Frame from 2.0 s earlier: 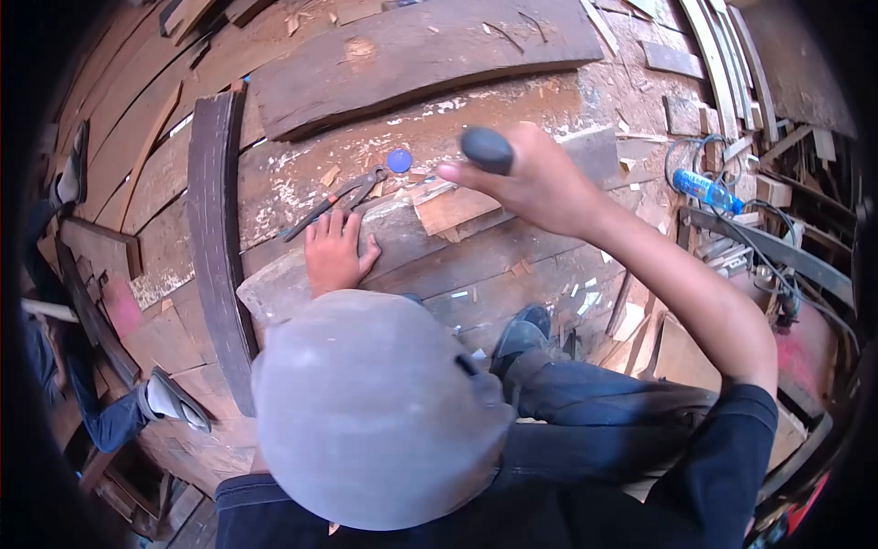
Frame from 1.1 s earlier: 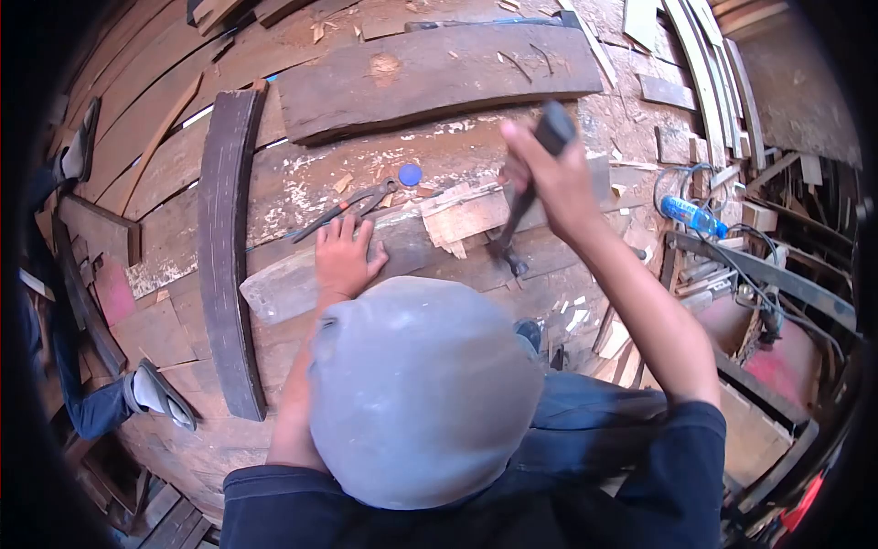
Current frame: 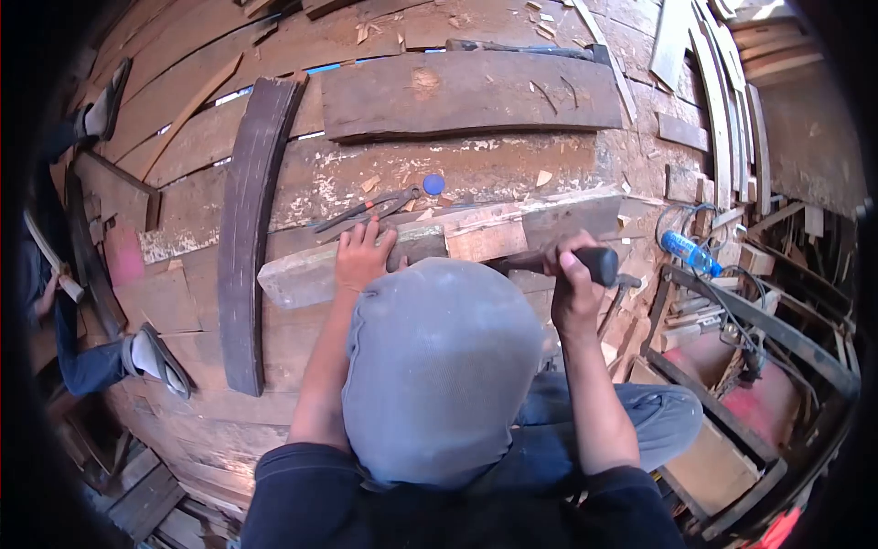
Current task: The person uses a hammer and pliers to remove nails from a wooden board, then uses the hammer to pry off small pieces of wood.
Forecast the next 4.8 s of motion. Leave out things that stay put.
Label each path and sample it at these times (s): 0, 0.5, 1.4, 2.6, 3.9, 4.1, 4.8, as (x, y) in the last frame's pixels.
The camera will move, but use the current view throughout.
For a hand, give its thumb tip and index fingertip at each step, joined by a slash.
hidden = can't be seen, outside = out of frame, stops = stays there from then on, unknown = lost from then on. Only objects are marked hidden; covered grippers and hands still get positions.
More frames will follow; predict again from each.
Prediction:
claw hammer with black grip: (546, 262) (525, 191) (495, 165) (547, 240) (569, 310) (572, 315) (563, 329)
weathered gray board with nailed wood scrap: (439, 242) (438, 242) (431, 236) (439, 236) (499, 228) (497, 228) (489, 214)
left hand: (401, 260)/(391, 232) (400, 248)/(391, 225) (398, 244)/(391, 219) (402, 246)/(396, 226) (484, 229)/(493, 194) (483, 214)/(498, 184) (483, 194)/(480, 181)
right hand: (567, 253)/(559, 256) (512, 108)/(523, 131) (465, 65)/(480, 72) (508, 244)/(504, 164) (591, 333)/(600, 328) (592, 345)/(591, 337) (568, 358)/(565, 353)

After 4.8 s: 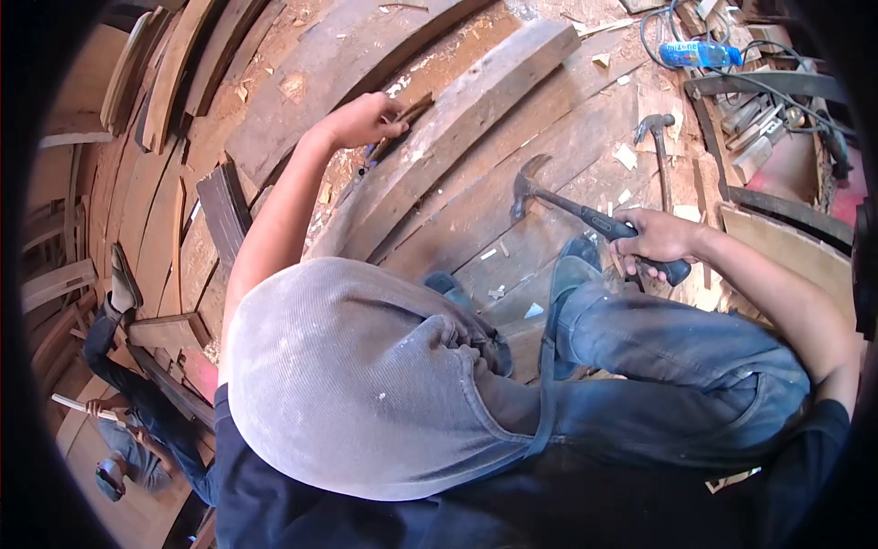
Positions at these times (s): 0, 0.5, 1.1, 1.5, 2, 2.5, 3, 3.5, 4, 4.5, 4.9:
claw hammer with black grip: (590, 217) (590, 214) (599, 210) (567, 243) (572, 233) (581, 282) (534, 158) (494, 159) (501, 87) (490, 159) (521, 231)
weathered gray board with nailed wood scrap: (432, 144) (475, 182) (463, 196) (441, 214) (445, 233) (433, 220) (425, 212) (425, 210) (436, 207) (424, 214) (425, 211)
left hand: (406, 131)/(401, 122) (428, 175)/(415, 168) (443, 183)/(448, 161) (397, 191)/(393, 176) (404, 313)/(393, 258) (383, 285)/(367, 239) (373, 280)/(356, 234) (378, 281)/(360, 236) stops
right hand: (614, 250)/(612, 245) (618, 247)/(613, 239) (668, 206)/(654, 196) (645, 200)/(624, 175) (642, 201)/(635, 177) (617, 178)/(622, 155) (613, 127)/(611, 110) (578, 116)/(576, 97) (567, 66)/(567, 55) (559, 97)/(557, 83) (569, 112)/(561, 100)

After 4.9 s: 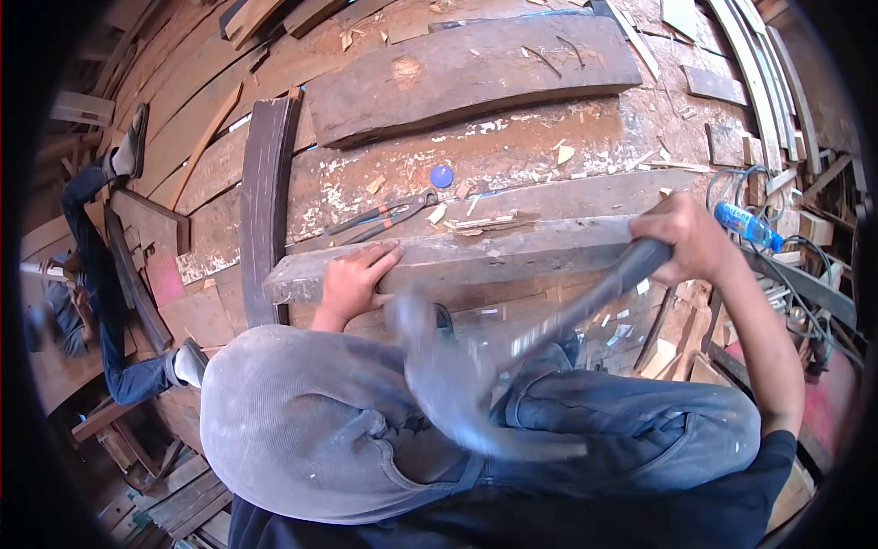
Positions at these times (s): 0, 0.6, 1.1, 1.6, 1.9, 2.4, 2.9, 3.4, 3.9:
claw hammer with black grip: (556, 327) (562, 324) (546, 318) (551, 302) (562, 223) (562, 228) (555, 352) (551, 305) (546, 289)
right hand: (640, 255)/(641, 244) (644, 270)/(650, 259) (637, 277)/(641, 260) (635, 266)/(643, 254) (635, 235)/(643, 226) (626, 237)/(633, 231) (634, 262)/(641, 253) (630, 265)/(637, 255) (628, 264)/(634, 255)

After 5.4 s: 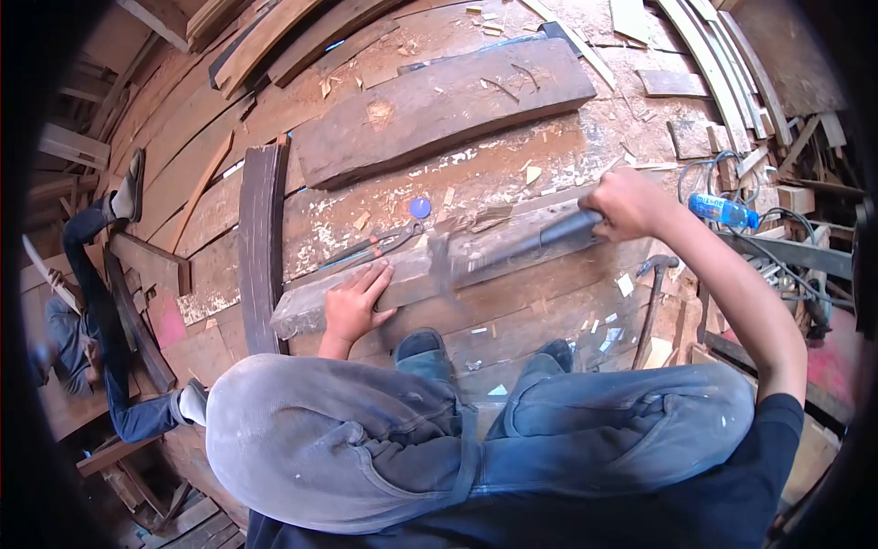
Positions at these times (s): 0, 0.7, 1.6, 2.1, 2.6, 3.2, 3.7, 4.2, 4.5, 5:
claw hammer with black grip: (524, 244) (530, 291) (552, 230) (574, 291) (575, 289) (569, 284) (572, 286) (578, 327) (596, 332) (634, 345)
weathered gray board with nailed wood scrap: (456, 261) (451, 261) (452, 264) (465, 285) (482, 282) (482, 282) (482, 282) (482, 282) (479, 277) (481, 263)
left hand: (389, 310)/(391, 267) (389, 311)/(392, 270) (396, 314)/(393, 277) (401, 327)/(396, 304) outside outside outside/(557, 532) (253, 304)/(239, 274) (412, 320)/(405, 268) (417, 282)/(422, 241)
right hand: (601, 224)/(600, 216) (601, 248)/(600, 235) (614, 254)/(620, 244) (629, 304)/(628, 290) (625, 302)/(625, 289) (629, 288)/(609, 268) (627, 296)/(616, 275) (616, 362)/(620, 358) (586, 380)/(587, 387) (602, 388)/(601, 395)

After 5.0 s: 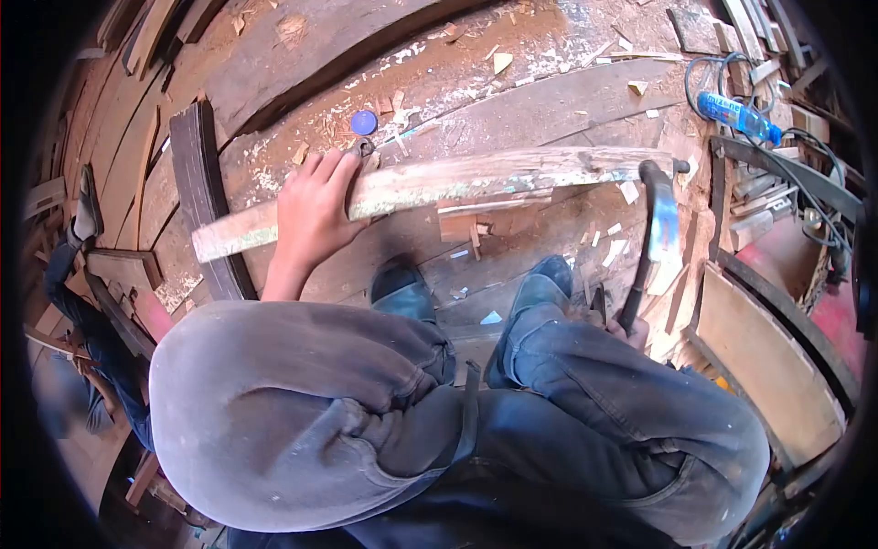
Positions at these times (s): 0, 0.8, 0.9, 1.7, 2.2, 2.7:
claw hammer with black grip: (645, 268) (675, 247) (796, 256) (781, 209) (737, 224) (619, 266)
weathered gray board with nailed wood scrap: (439, 181) (451, 156) (453, 156) (448, 141) (457, 99) (471, 76)
left hand: (363, 217)/(357, 167) (404, 188)/(416, 149) (405, 190)/(418, 151) (406, 175)/(410, 123) (397, 105)/(393, 67) (501, 52)/(483, 7)
right hand: (609, 319)/(607, 327) (658, 310)/(658, 320) (740, 320)/(737, 312) (708, 277)/(696, 280) (680, 273)/(672, 271) (607, 303)/(612, 305)

